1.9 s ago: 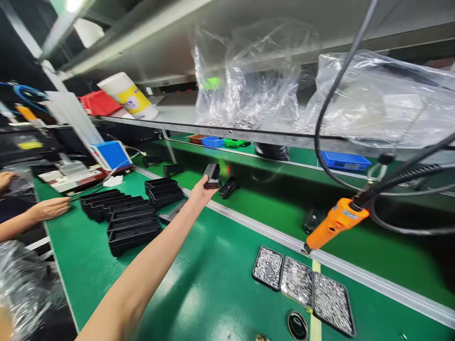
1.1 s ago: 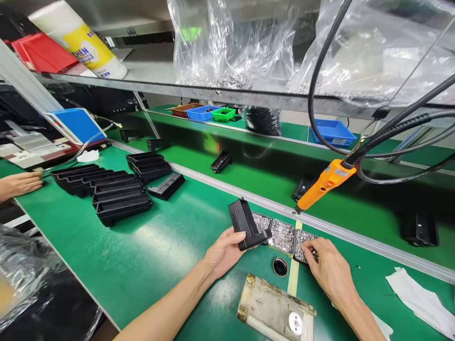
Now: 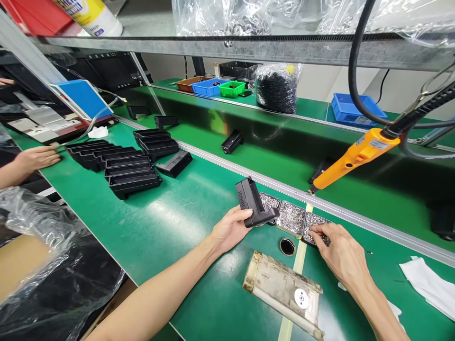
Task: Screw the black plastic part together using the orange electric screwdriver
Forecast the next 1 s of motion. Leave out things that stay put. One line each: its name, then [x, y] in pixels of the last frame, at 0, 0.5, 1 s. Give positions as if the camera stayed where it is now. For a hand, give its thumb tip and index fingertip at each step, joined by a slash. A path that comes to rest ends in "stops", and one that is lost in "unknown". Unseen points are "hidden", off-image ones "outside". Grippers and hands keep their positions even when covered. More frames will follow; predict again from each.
right hand: [310, 231]/[313, 231] [313, 230]/[317, 233] [324, 247]/[324, 247]

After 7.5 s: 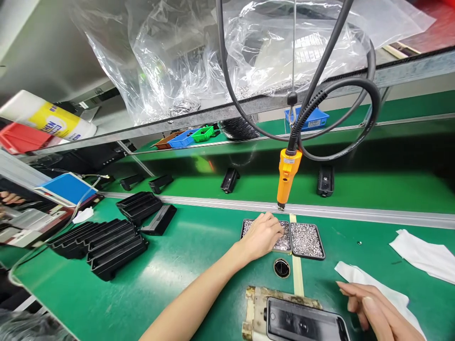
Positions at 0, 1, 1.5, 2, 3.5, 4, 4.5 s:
left hand: [281, 233]/[282, 236] [276, 229]/[277, 235] [288, 323]/[288, 320] outside/[299, 325] [257, 233]/[257, 236] [256, 233]/[258, 236] [250, 229]/[254, 232]

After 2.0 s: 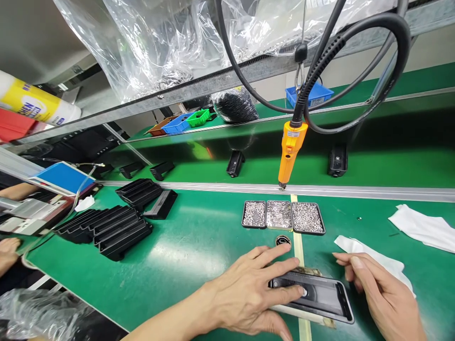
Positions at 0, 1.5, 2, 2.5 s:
left hand: outside/[301, 291] [259, 213]/[259, 216] [259, 214]/[260, 217] [253, 210]/[257, 213]

